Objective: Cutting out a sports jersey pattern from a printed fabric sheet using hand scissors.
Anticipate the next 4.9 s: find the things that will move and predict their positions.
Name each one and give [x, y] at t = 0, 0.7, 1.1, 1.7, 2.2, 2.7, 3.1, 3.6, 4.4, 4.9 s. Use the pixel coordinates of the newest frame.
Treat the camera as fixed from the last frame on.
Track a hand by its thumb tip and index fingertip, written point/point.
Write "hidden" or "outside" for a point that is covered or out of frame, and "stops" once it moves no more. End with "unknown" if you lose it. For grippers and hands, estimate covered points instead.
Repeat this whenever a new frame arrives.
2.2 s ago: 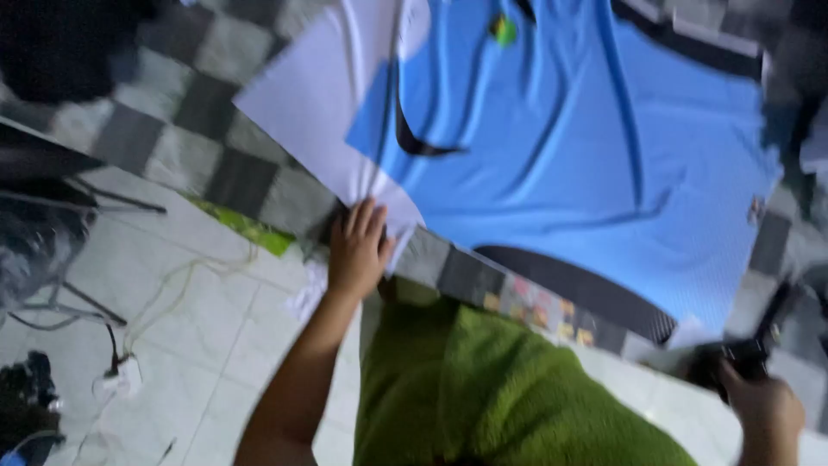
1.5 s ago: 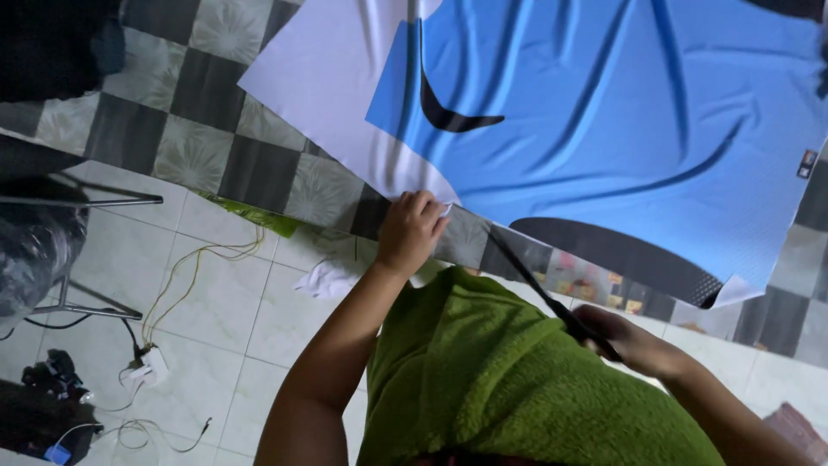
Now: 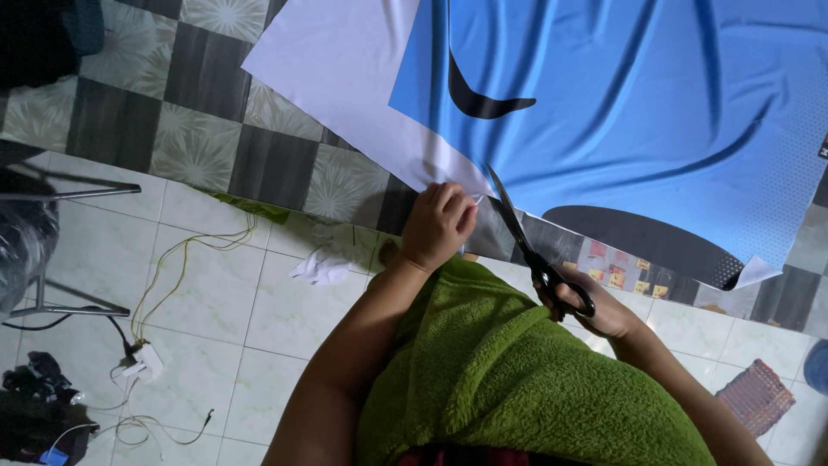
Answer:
black-handled scissors: [532, 255] [532, 250] [531, 250] [530, 237] [516, 225] [524, 225] [527, 217] [528, 205] [512, 193] [517, 189]
blue and white printed jersey fabric: [608, 97] [609, 97] [608, 97] [597, 95] [586, 96] [595, 96] stops
left hand: [472, 206]/[468, 206] [473, 206]/[470, 207] [474, 206]/[469, 210] [474, 207]/[468, 210] [468, 210]/[462, 214] [469, 213]/[463, 218] [472, 216]/[467, 217] [473, 221]/[468, 218] [474, 227]/[471, 220] [472, 228]/[473, 221]
right hand: [553, 286]/[540, 295] [550, 282]/[547, 294] [546, 285]/[548, 298] [543, 272]/[553, 286] [533, 257]/[535, 265] [543, 260]/[544, 265] [546, 250]/[545, 254] [549, 234]/[555, 243] [535, 219]/[540, 227] [540, 216]/[545, 222]

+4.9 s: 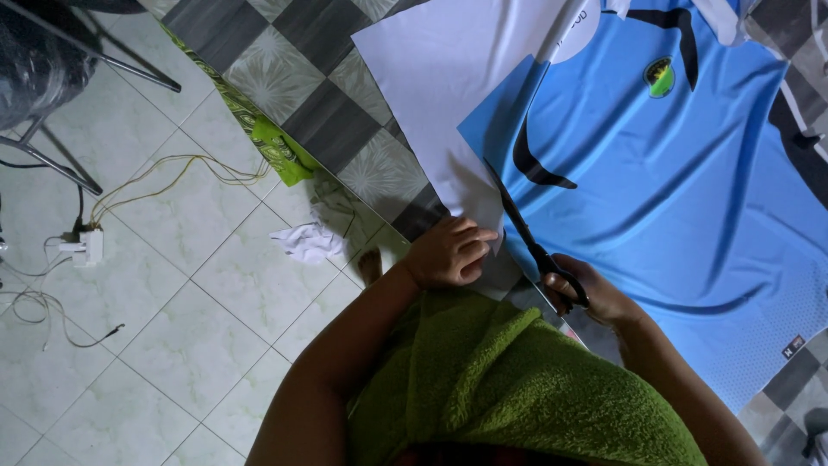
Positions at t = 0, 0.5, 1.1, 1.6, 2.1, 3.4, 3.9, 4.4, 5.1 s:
black-handled scissors: [533, 246] [531, 243] [529, 235] [519, 219] [515, 209] [495, 186] [553, 228] [628, 285] [432, 291]
blue and white printed jersey fabric: [637, 201] [638, 201] [637, 200] [637, 200] [639, 202] [637, 204] [636, 204] [670, 206] [661, 204]
left hand: [479, 259]/[483, 253] [480, 259]/[481, 256] [485, 261]/[481, 257] [485, 264]/[483, 263] [485, 266]/[480, 265] [480, 274]/[472, 280] [330, 205]/[328, 206] [437, 113]/[460, 81] [435, 186]/[437, 174]
right hand: [543, 277]/[543, 286] [541, 279]/[547, 290] [538, 269]/[544, 277] [530, 247]/[536, 260] [521, 236]/[529, 248] [498, 209]/[511, 221] [545, 266]/[550, 250] [595, 333]/[645, 308] [415, 324]/[417, 315]

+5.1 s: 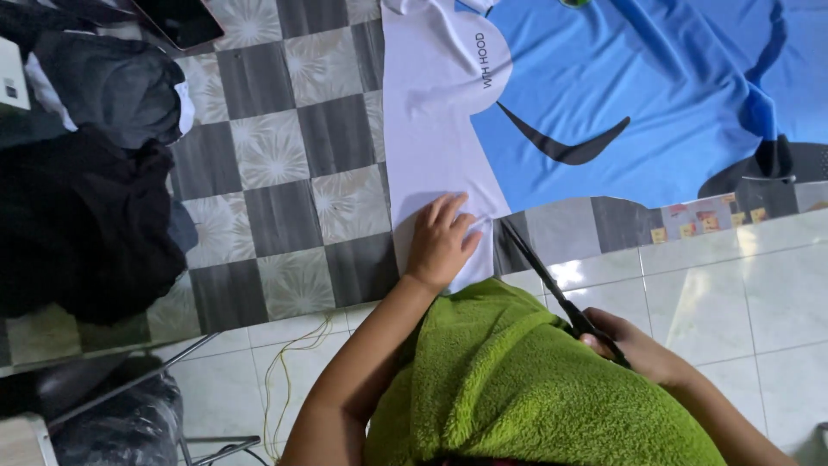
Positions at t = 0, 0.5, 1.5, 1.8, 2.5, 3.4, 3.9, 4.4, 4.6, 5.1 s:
black-handled scissors: [559, 296] [541, 273] [540, 268] [539, 268] [528, 251] [520, 237] [516, 226] [513, 220] [509, 213] [506, 206]
blue and white printed jersey fabric: [653, 71] [652, 76] [648, 77] [647, 76] [643, 76] [638, 74] stops
left hand: [478, 231]/[469, 223] [478, 229]/[472, 230] [477, 230]/[471, 232] [475, 230]/[471, 233] [474, 235]/[470, 239] [473, 237]/[467, 240] [476, 237]/[471, 239] [474, 240]/[469, 243] stops
right hand: [582, 336]/[565, 319] [540, 304]/[541, 312] [539, 300]/[543, 308] [539, 301]/[545, 312] [527, 282]/[535, 295] [518, 267]/[530, 284] [514, 252]/[525, 268] [510, 250]/[523, 265] [508, 237]/[519, 256] [503, 229]/[515, 246]

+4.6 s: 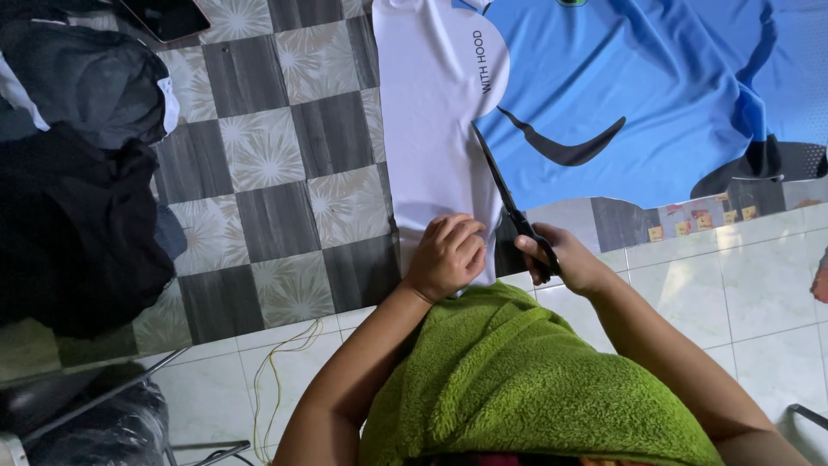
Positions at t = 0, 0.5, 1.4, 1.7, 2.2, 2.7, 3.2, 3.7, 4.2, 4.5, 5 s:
black-handled scissors: [515, 215] [512, 207] [504, 192] [507, 194] [707, 137] [769, 47] [674, 243] [551, 355] [526, 340] [504, 317] [495, 310]
blue and white printed jersey fabric: [648, 71] [646, 71] [648, 73] [655, 73] [677, 63] [648, 71] [663, 91] [635, 104] [634, 120] [628, 123] [620, 125]
left hand: [480, 245]/[475, 248] [481, 246]/[475, 249] [483, 249]/[476, 253] [484, 247]/[477, 250] [459, 150]/[449, 102] [506, 273]/[462, 242] [473, 208]/[449, 168] [501, 257]/[504, 240] [499, 250]/[496, 252] [498, 252]/[493, 253] [496, 253]/[489, 254]
right hand: [515, 239]/[525, 257] [510, 231]/[521, 248] [498, 217]/[513, 231] [499, 223]/[516, 232] [670, 193]/[724, 175] [755, 98]/[807, 72] [680, 279]/[669, 262] [554, 395]/[551, 395] [525, 370]/[516, 379] [497, 338]/[485, 346] [486, 326]/[473, 334]

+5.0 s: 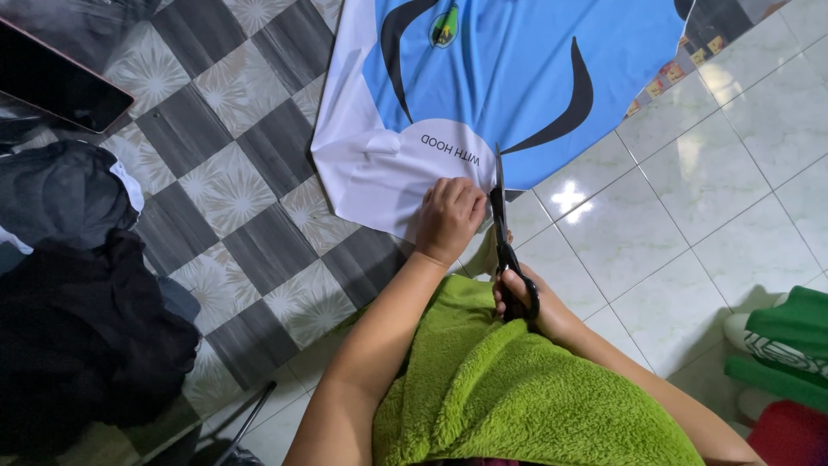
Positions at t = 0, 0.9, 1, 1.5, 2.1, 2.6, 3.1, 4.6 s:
black-handled scissors: [505, 250] [504, 253] [505, 253] [520, 243] [518, 223] [532, 223] [524, 200] [538, 165]
blue and white printed jersey fabric: [543, 17] [543, 23] [544, 24] [543, 23] [543, 19] [546, 15] [542, 11] outside
left hand: [482, 196]/[477, 199] [480, 196]/[478, 200] [481, 197]/[477, 199] [478, 197]/[477, 201] [480, 196]/[477, 200] [481, 196]/[478, 199] [479, 199]/[474, 204] [482, 169]/[476, 175]
right hand: [501, 267]/[495, 281] [498, 272]/[495, 291] [499, 273]/[497, 291] [518, 264]/[519, 281] [516, 243]/[518, 262] [529, 249]/[543, 263] [527, 227]/[539, 243] [555, 186]/[572, 193]

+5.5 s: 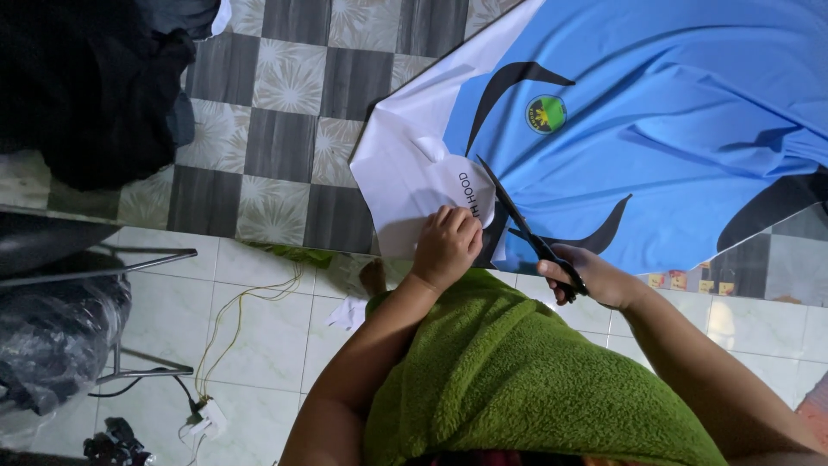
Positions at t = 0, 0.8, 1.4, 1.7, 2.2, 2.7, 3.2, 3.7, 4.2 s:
black-handled scissors: [533, 239] [547, 222] [550, 208] [555, 192] [540, 178] [538, 177] [535, 180] [537, 170] [542, 154]
left hand: [477, 229]/[473, 232] [476, 229]/[472, 233] [473, 230]/[471, 233] [473, 233]/[468, 233] [473, 231]/[469, 233] [469, 237]/[466, 235] [410, 145]/[421, 127] [424, 159]/[420, 142] [429, 194]/[396, 129]
right hand: [530, 266]/[545, 281] [555, 246]/[573, 256] [560, 233]/[570, 237] [575, 221]/[585, 220] [562, 207]/[569, 202] [559, 203]/[573, 200] [556, 208]/[560, 203] [560, 201]/[562, 185] [573, 184]/[581, 170]

